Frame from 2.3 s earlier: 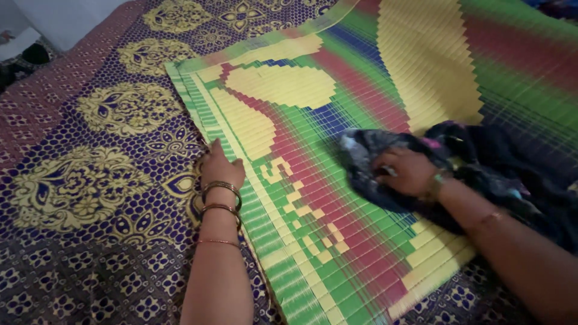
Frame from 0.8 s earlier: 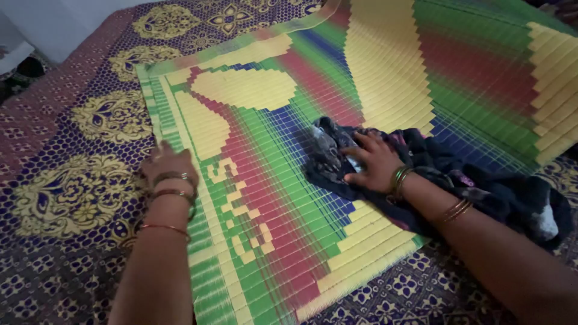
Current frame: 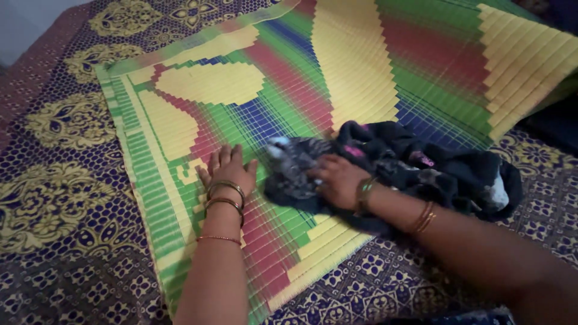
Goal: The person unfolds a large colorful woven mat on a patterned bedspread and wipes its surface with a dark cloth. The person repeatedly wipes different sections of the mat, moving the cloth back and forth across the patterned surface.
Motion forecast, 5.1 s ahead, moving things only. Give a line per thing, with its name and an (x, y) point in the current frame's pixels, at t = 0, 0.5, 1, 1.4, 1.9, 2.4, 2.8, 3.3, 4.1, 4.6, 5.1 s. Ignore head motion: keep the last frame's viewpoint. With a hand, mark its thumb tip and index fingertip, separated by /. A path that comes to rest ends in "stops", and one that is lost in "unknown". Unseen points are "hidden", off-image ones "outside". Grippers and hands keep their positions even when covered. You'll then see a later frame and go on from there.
colorful woven mat: (312, 108) (305, 113) (301, 107) (298, 98) (293, 88) (294, 80) (274, 119) (276, 116) (297, 115) (295, 112) (292, 109)
dark patterned cloth: (388, 172) (455, 143) (398, 159) (382, 144) (350, 139) (361, 139) (370, 130) (388, 138) (420, 147) (423, 163) (425, 171)
left hand: (251, 164)/(237, 144) (256, 162)/(237, 145) (256, 171)/(236, 148) (254, 176)/(238, 155) (258, 167)/(238, 157) (259, 168)/(235, 150) (257, 167)/(234, 149) (257, 168)/(234, 149) (261, 169)/(237, 150) (260, 168)/(237, 148) (241, 179)/(224, 158)
right hand: (321, 189)/(311, 174) (394, 149)/(392, 132) (325, 187)/(310, 171) (285, 159)/(278, 150) (225, 142)/(217, 128) (243, 130)/(240, 123) (279, 98)/(279, 89) (287, 106)/(293, 91) (331, 131)/(339, 114) (334, 166)/(335, 146) (341, 169)/(341, 148)

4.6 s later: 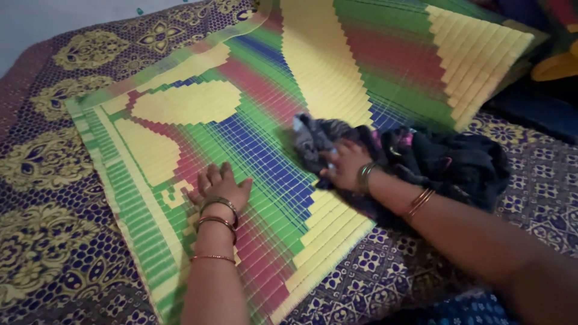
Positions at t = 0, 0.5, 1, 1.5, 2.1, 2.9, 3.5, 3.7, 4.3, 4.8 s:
colorful woven mat: (280, 122) (277, 120) (280, 124) (296, 114) (299, 120) (313, 114) (315, 115) (314, 110) (310, 105) (306, 98)
dark patterned cloth: (406, 162) (409, 170) (415, 166) (420, 161) (425, 159) (423, 153) (448, 142) (444, 142) (414, 134) (379, 133)
left hand: (250, 180)/(224, 162) (231, 193)/(212, 173) (162, 229)/(121, 209) (145, 226)/(126, 206) (151, 236)/(130, 222) (282, 166)/(265, 151) (289, 163)/(266, 152) (290, 164)/(265, 154) (291, 192)/(268, 152) (293, 169)/(265, 159)
right hand: (322, 172)/(322, 153) (329, 175)/(327, 155) (335, 170)/(333, 153) (336, 182)/(326, 164) (351, 188)/(334, 169) (354, 182)/(341, 169) (380, 152)/(373, 135) (373, 166)/(359, 151) (340, 173)/(326, 166) (304, 149)/(290, 140)

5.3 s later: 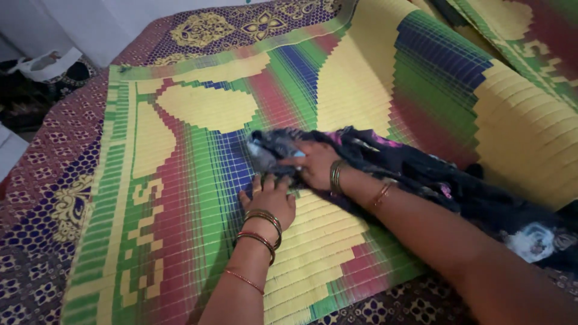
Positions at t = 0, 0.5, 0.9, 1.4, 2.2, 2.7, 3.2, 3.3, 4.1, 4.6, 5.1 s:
colorful woven mat: (325, 113) (326, 112) (325, 102) (298, 147) (324, 137) (329, 140) (333, 144) (331, 143) (329, 137) stops
dark patterned cloth: (406, 176) (400, 176) (383, 166) (397, 162) (429, 156) (464, 186) (488, 196) (497, 198) (435, 224) (473, 215) (483, 211)
left hand: (292, 197)/(283, 175) (291, 200)/(286, 179) (300, 199)/(288, 177) (300, 199)/(285, 176) (301, 198)/(286, 175) (301, 196)/(287, 174) (300, 195)/(286, 173) (300, 195)/(286, 173) (291, 200)/(282, 172) (288, 200)/(272, 176) (143, 226)/(104, 226)
right hand: (304, 173)/(282, 161) (288, 158)/(273, 149) (272, 136)/(264, 123) (304, 119)/(300, 107) (354, 114)/(363, 97) (374, 140)/(387, 121) (410, 176)/(417, 150) (415, 183)/(422, 156) (331, 244)/(321, 211) (389, 219)/(383, 193) (399, 209)/(400, 180)

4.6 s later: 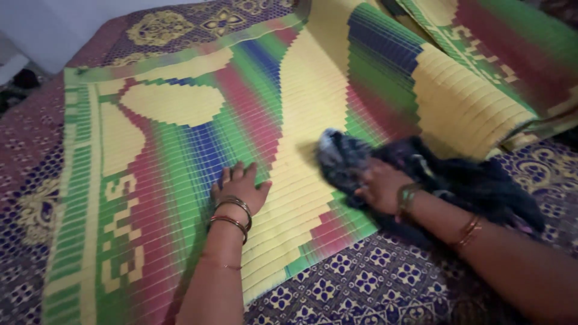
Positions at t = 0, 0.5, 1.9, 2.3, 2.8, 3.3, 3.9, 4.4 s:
colorful woven mat: (298, 122) (299, 125) (300, 128) (315, 119) (309, 125) (311, 124) (304, 121) (301, 103)
dark patterned cloth: (429, 181) (438, 177) (446, 177) (449, 179) (452, 177) (447, 173) (417, 162) (391, 148)
left hand: (267, 183)/(250, 163) (124, 218)/(82, 222) (150, 184)/(111, 168) (307, 256)/(313, 212) (274, 263)/(301, 243) (300, 239)/(295, 228) (310, 213)/(291, 183) (319, 201)/(303, 179)
right hand: (359, 193)/(353, 171) (368, 183)/(367, 159) (374, 188)/(359, 175) (373, 191)/(356, 165) (380, 188)/(359, 169) (373, 199)/(347, 172) (337, 182)/(319, 173) (298, 148)/(286, 138)

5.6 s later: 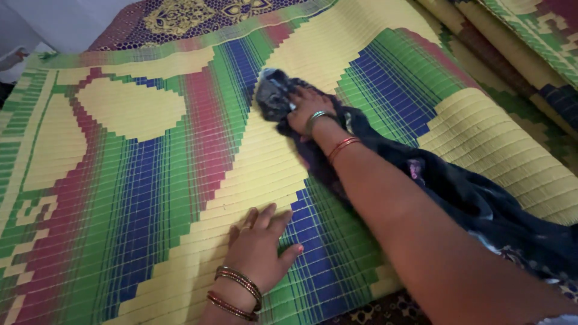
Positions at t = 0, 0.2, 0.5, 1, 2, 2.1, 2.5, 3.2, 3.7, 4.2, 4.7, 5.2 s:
colorful woven mat: (275, 144) (281, 141) (285, 138) (288, 140) (290, 153) (292, 149) (283, 150) (284, 146) (288, 148) (301, 153) (289, 150) (276, 148)
dark patterned cloth: (411, 172) (420, 167) (429, 149) (458, 168) (514, 208) (517, 210) (472, 218) (424, 233) (488, 218) (517, 204) (502, 203) (468, 216)
left hand: (299, 250)/(289, 211) (299, 250)/(288, 210) (299, 249)/(287, 211) (294, 242)/(278, 211) (293, 235)/(276, 201) (293, 236)/(277, 202) (287, 219)/(272, 196) (261, 196)/(234, 178) (291, 224)/(266, 199) (324, 298)/(343, 260) (276, 280)/(313, 265) (249, 319)/(274, 284)
right hand: (291, 114)/(292, 94) (318, 104)/(321, 84) (348, 92)/(358, 71) (359, 105)/(378, 79) (418, 165)/(446, 134) (412, 168)/(435, 137) (339, 183)/(343, 156) (296, 246)/(284, 222) (403, 206)/(396, 180) (436, 188)/(433, 164) (395, 199)/(384, 172) (353, 236)/(336, 210)

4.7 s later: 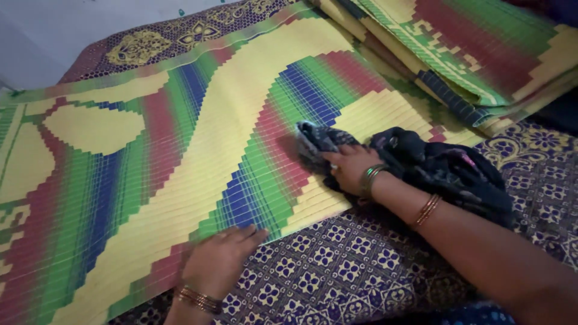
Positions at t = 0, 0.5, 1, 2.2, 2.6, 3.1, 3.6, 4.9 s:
colorful woven mat: (239, 140) (230, 140) (237, 135) (222, 141) (226, 140) (228, 137) (231, 134) (248, 130)
dark patterned cloth: (411, 167) (385, 178) (409, 170) (369, 149) (357, 134) (360, 136) (378, 127) (415, 149)
left hand: (236, 246)/(268, 233) (216, 282)/(237, 253) (273, 185)/(262, 158) (272, 184)/(255, 167) (274, 185)/(259, 163) (275, 186)/(257, 163) (273, 185)/(257, 162) (270, 186)/(255, 161)
right hand: (333, 174)/(324, 154) (298, 205)/(285, 187) (341, 191)/(334, 168) (286, 153)/(270, 143) (259, 130)/(246, 104) (257, 116)/(254, 99) (297, 92)/(303, 73) (340, 115)/(357, 93)

